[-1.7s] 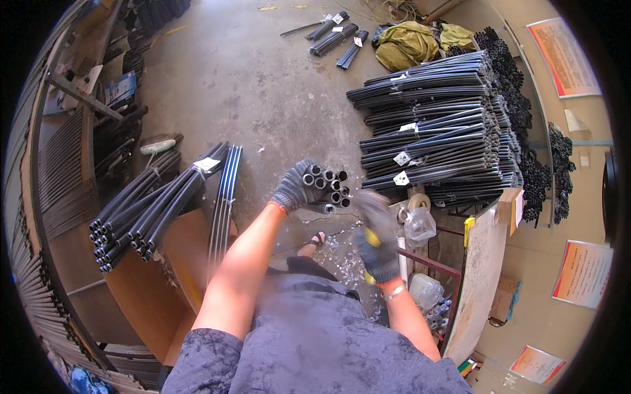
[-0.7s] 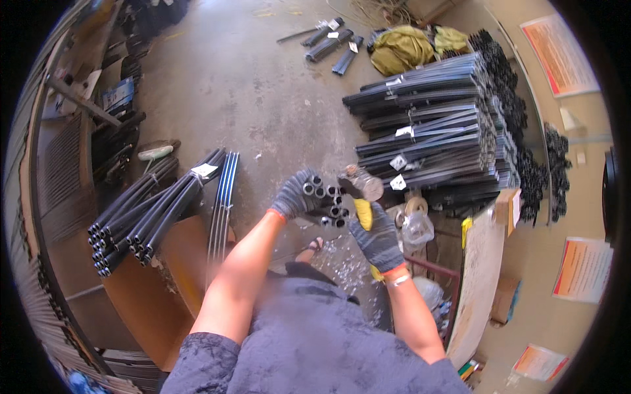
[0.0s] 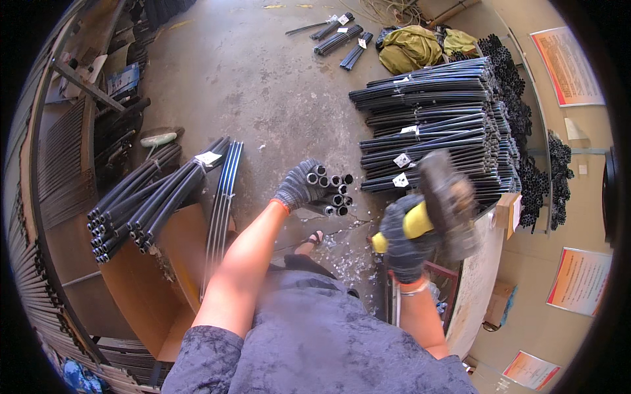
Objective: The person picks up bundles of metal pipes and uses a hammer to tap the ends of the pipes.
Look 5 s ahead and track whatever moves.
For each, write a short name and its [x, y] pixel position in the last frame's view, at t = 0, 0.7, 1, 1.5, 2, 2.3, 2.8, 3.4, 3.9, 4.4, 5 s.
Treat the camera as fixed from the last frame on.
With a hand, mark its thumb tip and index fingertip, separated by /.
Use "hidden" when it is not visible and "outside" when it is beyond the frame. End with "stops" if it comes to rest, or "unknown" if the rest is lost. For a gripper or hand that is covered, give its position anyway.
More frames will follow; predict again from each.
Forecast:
yellow-handled hammer: [426, 217] [366, 189] [340, 208] [356, 193] [370, 183] [371, 229] [361, 204] [353, 203] [430, 182] [423, 171] [335, 315]
bundle of dark metal pipes: [327, 193] [329, 195] [322, 195] [327, 193] [331, 193] [329, 184] [301, 200] [322, 205] [394, 169] [394, 107] [421, 104]
left hand: [328, 189]/[321, 175] [338, 201]/[331, 179] [337, 200]/[333, 181] [336, 204]/[329, 186] [332, 193]/[324, 179] [334, 181]/[326, 176] [310, 198]/[307, 178] [327, 178]/[336, 192] [409, 167]/[423, 151] [417, 110]/[418, 103] [447, 104]/[450, 90]
right hand: [383, 211]/[392, 204] [345, 206]/[357, 192] [336, 218]/[343, 210] [341, 208]/[355, 191] [352, 202]/[359, 198] [356, 237]/[365, 228] [350, 203]/[344, 197] [348, 205]/[341, 199] [425, 181]/[415, 173] [421, 166]/[415, 161] [327, 310]/[324, 312]

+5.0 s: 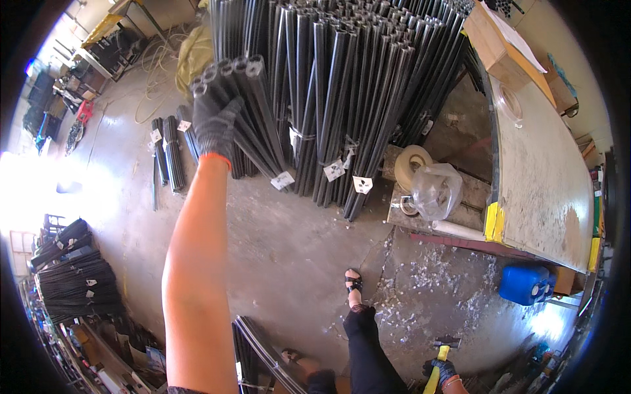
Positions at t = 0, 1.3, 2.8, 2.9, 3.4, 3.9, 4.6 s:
yellow-handled hammer: [442, 359] [426, 320] [306, 384] [286, 389] [239, 375] [232, 386] outside
bundle of dark metal pipes: [251, 123] [285, 118] stops
bundle of dark metal pipes: [266, 357] [269, 389] outside outside hidden hidden hidden
left hand: [240, 101]/[218, 82] outside outside outside outside/[226, 390] outside outside
right hand: [430, 364]/[430, 364] [424, 330]/[429, 325] outside/[317, 391] outside [240, 385]/[245, 381] outside/[243, 390] outside

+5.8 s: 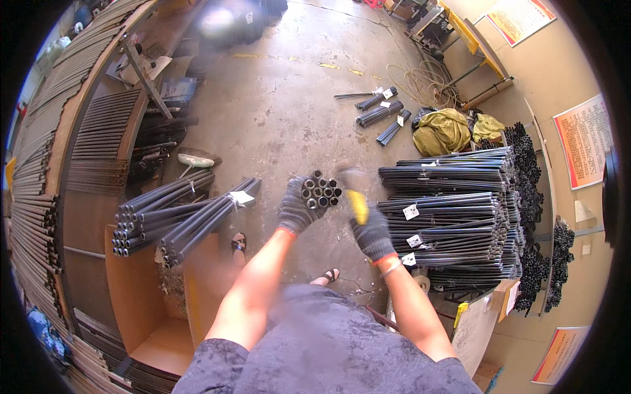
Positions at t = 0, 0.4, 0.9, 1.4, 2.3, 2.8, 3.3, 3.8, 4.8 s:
yellow-handled hammer: [357, 202] [388, 215] [358, 220] [350, 205] [341, 194] [352, 176] [328, 203] [431, 171] [379, 193]
bundle of dark metal pipes: [320, 191] [321, 190] [325, 188] [321, 186] [319, 188] [321, 189] [314, 190] [324, 184] [331, 181]
left hand: [310, 179]/[320, 174] [332, 191]/[337, 188] [332, 195]/[337, 187] [323, 199]/[335, 191] [316, 193]/[324, 187] [318, 195]/[318, 184] [306, 176]/[312, 174] [329, 190]/[340, 182] [328, 187]/[325, 181]
right hand: [351, 211]/[362, 205] [361, 220]/[371, 215] [354, 240]/[364, 235] [339, 224]/[348, 218] [335, 212]/[341, 209] [335, 204]/[344, 205] [318, 225]/[329, 226] [374, 180]/[385, 175] [356, 205]/[362, 205]

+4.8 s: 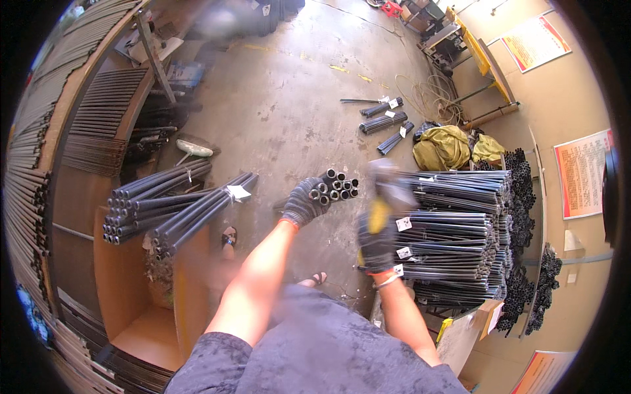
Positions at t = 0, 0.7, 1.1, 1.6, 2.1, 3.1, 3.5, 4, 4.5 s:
yellow-handled hammer: [382, 207] [412, 175] [374, 195] [402, 200] [409, 209] [354, 204] [388, 215] [357, 213] [342, 225]
bundle of dark metal pipes: [332, 188] [321, 183] [325, 185] [322, 185] [319, 183] [321, 183] stops
left hand: [329, 193]/[326, 187] [318, 194]/[312, 189] [321, 194]/[319, 189] [316, 195]/[311, 193] [313, 191]/[311, 189] [317, 194]/[327, 181] [324, 193]/[325, 172] [322, 198]/[328, 182] [327, 195]/[329, 180]
right hand: [358, 215]/[364, 216] [369, 195]/[377, 196] [351, 215]/[369, 208] [378, 203]/[389, 198] [385, 198]/[396, 196] [343, 216]/[354, 212] [367, 202]/[374, 204] [363, 225]/[369, 220] [332, 233]/[342, 228]

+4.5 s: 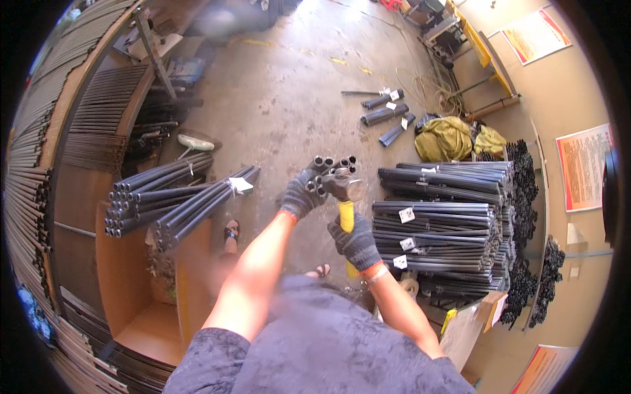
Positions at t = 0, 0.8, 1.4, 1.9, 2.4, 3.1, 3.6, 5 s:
yellow-handled hammer: [346, 213] [345, 215] [350, 190] [374, 173] [395, 172] [341, 209] [347, 201] [310, 176]
bundle of dark metal pipes: [328, 172] [333, 174] [325, 178] [328, 174] [328, 174] [325, 173] [319, 182] [331, 177]
left hand: [330, 184]/[333, 169] [333, 190]/[337, 175] [326, 183]/[325, 176] [330, 189]/[327, 182] [325, 189]/[324, 181] [327, 190]/[327, 176] [329, 196]/[328, 176] [323, 181]/[319, 170]
right hand: [336, 221]/[347, 217] [333, 229]/[341, 229] [328, 212]/[335, 209] [341, 197]/[349, 196] [348, 194]/[359, 192] [327, 230]/[334, 228] [327, 220]/[336, 220] [327, 206]/[349, 173]

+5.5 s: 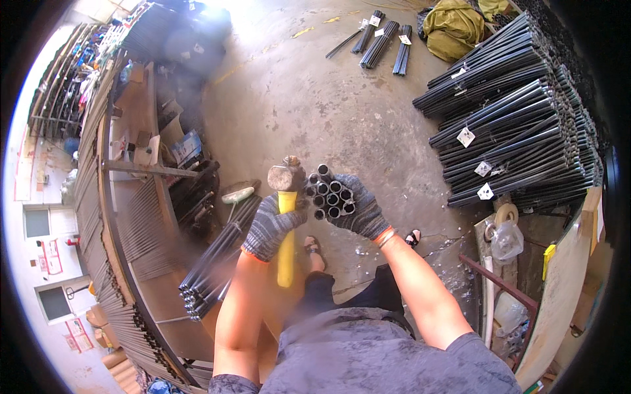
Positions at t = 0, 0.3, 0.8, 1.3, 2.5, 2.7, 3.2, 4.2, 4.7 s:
yellow-handled hammer: [287, 207] [283, 208] [303, 211] [332, 220] [308, 217] [332, 214] [322, 210] [320, 191] [313, 211]
bundle of dark metal pipes: [330, 194] [333, 191] [335, 202] [338, 199] [343, 193] [348, 201] [347, 197] [343, 199] [343, 204]
left hand: [305, 214]/[304, 199] [308, 217]/[302, 197] [313, 214]/[310, 207] [340, 218]/[333, 212] [314, 223]/[321, 215] [336, 220]/[328, 217] [335, 215]/[333, 217] [334, 194]/[334, 197] [332, 213]/[323, 205]
right hand: [326, 211]/[327, 183] [335, 207]/[341, 184] [337, 213]/[346, 198] [337, 216]/[347, 199] [347, 207]/[358, 194] [339, 211]/[352, 195] [346, 212]/[358, 200] stops

